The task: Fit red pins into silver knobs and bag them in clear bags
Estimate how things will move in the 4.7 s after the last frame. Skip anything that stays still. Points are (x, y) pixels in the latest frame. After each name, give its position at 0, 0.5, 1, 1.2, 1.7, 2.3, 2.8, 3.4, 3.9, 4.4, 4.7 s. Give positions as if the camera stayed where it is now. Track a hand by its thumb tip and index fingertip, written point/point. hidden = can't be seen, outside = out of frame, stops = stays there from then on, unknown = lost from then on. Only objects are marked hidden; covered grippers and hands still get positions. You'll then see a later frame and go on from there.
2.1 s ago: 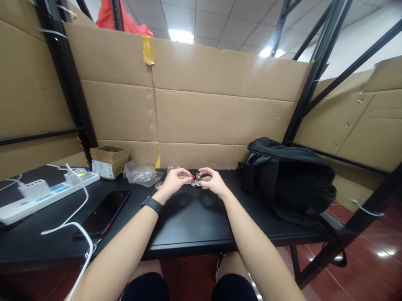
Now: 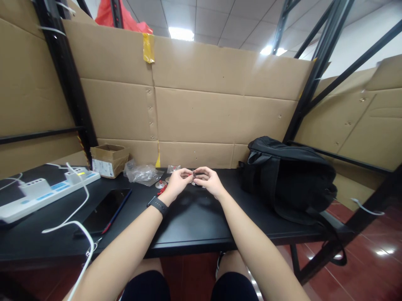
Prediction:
silver knob: (193, 175) (194, 176) (193, 176) (194, 178) (194, 180) (194, 181) (194, 186) (189, 187) stops
silver knob: hidden hidden hidden hidden hidden hidden hidden (218, 183) (209, 173) (193, 175) (193, 175)
red pin: hidden hidden hidden hidden hidden hidden hidden (170, 186) (182, 175) (191, 176) (190, 177)
left hand: (196, 176)/(194, 175) (196, 176)/(195, 176) (195, 177)/(193, 176) (196, 178)/(193, 177) (195, 180)/(195, 179) (193, 177)/(195, 177) (195, 187)/(195, 187) (169, 189)/(169, 187) (183, 177)/(184, 178) (192, 175)/(192, 176) (193, 177)/(194, 177)
right hand: (195, 181)/(197, 172) (195, 183)/(197, 172) (195, 180)/(195, 176) (195, 178)/(195, 178) (196, 180)/(192, 182) (196, 184)/(194, 185) (197, 183)/(195, 183) (216, 187)/(215, 181) (207, 177)/(208, 171) (193, 180)/(195, 171) (193, 181)/(195, 171)

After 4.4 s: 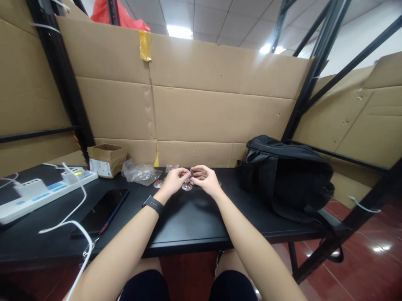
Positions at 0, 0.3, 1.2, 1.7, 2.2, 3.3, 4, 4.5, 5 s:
silver knob: (192, 174) (191, 174) (191, 175) (191, 175) (192, 175) (193, 180) (195, 189) stops
silver knob: hidden hidden hidden hidden hidden hidden hidden (215, 181) (213, 170)
red pin: (189, 176) (188, 176) (189, 176) (190, 176) (191, 176) (194, 179) (196, 184) stops
left hand: (191, 174)/(191, 175) (191, 176)/(192, 176) (189, 176)/(191, 176) (189, 175)/(191, 175) (190, 174)/(192, 175) (193, 182)/(196, 179) (165, 181)/(167, 181) (163, 185)/(163, 187) (166, 165)/(166, 164)
right hand: (191, 180)/(193, 170) (191, 180)/(193, 170) (191, 180)/(193, 172) (191, 179)/(193, 172) (194, 177)/(194, 175) (196, 181)/(196, 183) (200, 181)/(200, 182) (215, 187)/(213, 181) (212, 173)/(214, 167)

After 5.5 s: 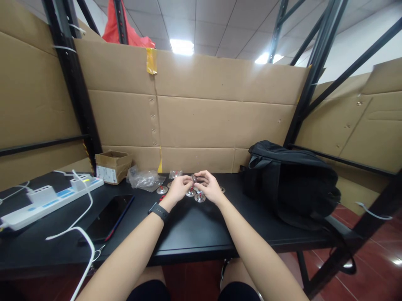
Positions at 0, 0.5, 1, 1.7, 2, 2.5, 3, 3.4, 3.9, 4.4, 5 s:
silver knob: (194, 179) (194, 179) (194, 179) (194, 180) (194, 180) (194, 181) (194, 181) (194, 181) (195, 184) (199, 186) (209, 196)
red pin: (192, 181) (192, 180) (192, 180) hidden hidden hidden (193, 182) (193, 182) (196, 184) (200, 184) (209, 191)
left hand: (195, 183)/(195, 181) (196, 181)/(196, 179) (197, 180)/(197, 181) (196, 181)/(196, 181) (196, 181)/(196, 181) (196, 182)/(195, 181) (196, 182)/(197, 182) (195, 182)/(196, 182) (194, 183)/(195, 185) (198, 184)/(200, 182) (168, 189)/(169, 189)
right hand: (195, 185)/(198, 176) (195, 185)/(198, 177) (195, 186)/(198, 177) (194, 186)/(196, 177) (194, 187)/(196, 177) (194, 187)/(197, 177) (193, 188)/(196, 178) (193, 188)/(196, 180) (196, 184)/(195, 184) (201, 183)/(200, 185) (215, 187)/(212, 185)

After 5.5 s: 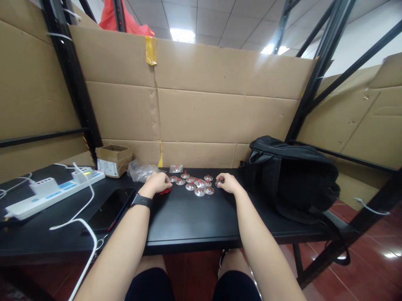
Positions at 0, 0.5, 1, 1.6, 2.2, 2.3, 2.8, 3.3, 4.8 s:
silver knob: (219, 183) (208, 173) (193, 172) (193, 174) (193, 174) (193, 174) (193, 174) (193, 177) (184, 189)
red pin: (169, 187) (183, 173) (191, 173) (191, 174) (192, 174) (192, 174) (193, 174) (195, 176) (185, 185)
left hand: (170, 187)/(168, 187) (185, 177)/(183, 178) (195, 176)/(194, 173) (193, 176)/(195, 176) (192, 175)/(194, 176) (192, 175)/(194, 176) (194, 175)/(194, 178) (195, 177)/(195, 181) (185, 174)/(185, 175)
right hand: (219, 185)/(216, 180) (208, 176)/(209, 169) (194, 180)/(196, 170) (193, 181)/(196, 172) (193, 181)/(196, 172) (193, 181)/(196, 173) (196, 176)/(196, 175) (197, 177)/(196, 176) (220, 186)/(219, 180)

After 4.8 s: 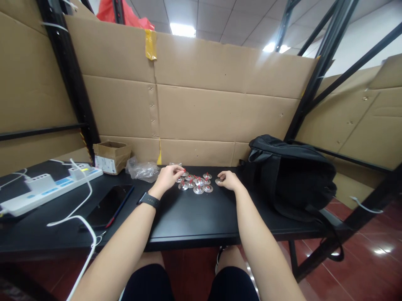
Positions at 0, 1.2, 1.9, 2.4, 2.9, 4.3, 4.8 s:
silver knob: (219, 181) (192, 173) (192, 176) (192, 182) (189, 192) stops
red pin: (184, 171) (190, 174) (193, 175) (194, 179) (189, 187) hidden hidden
red pin: hidden hidden hidden hidden (166, 187) (191, 173) (191, 173)
left hand: (184, 172)/(184, 172) (191, 174)/(192, 175) (193, 175)/(191, 180) (169, 180)/(168, 180) (167, 185)/(165, 186) (194, 174)/(194, 174) (193, 175)/(194, 174)
right hand: (218, 184)/(218, 178) (192, 178)/(195, 171) (195, 175)/(193, 176) (196, 177)/(195, 179) (203, 178)/(201, 178) (193, 178)/(197, 169) (193, 178)/(196, 170)

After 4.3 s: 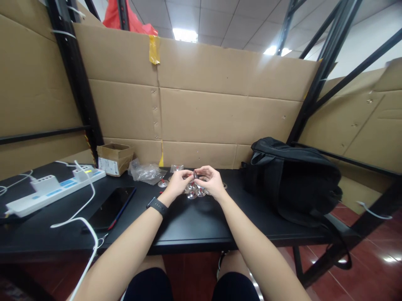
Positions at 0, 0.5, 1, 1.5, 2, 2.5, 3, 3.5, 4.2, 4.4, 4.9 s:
silver knob: (195, 175) (195, 174) (195, 175) (194, 178) (195, 177) (199, 184) hidden hidden hidden hidden hidden
red pin: hidden hidden hidden hidden hidden (163, 193) (165, 191) (183, 177) (188, 178) stops
left hand: (196, 176)/(196, 176) (195, 177)/(196, 177) (197, 175)/(196, 176) (198, 177)/(196, 181) (197, 178)/(197, 180) (173, 180)/(172, 182) (164, 192)/(163, 192) (184, 180)/(184, 179) (188, 179)/(188, 180) stops
right hand: (195, 180)/(199, 171) (195, 180)/(198, 172) (197, 176)/(195, 172) (198, 176)/(195, 176) (199, 176)/(196, 177) (202, 177)/(201, 178) (202, 178)/(200, 178) (217, 187)/(217, 180) (220, 190)/(218, 182) (220, 190)/(219, 184) (219, 186)/(220, 179)

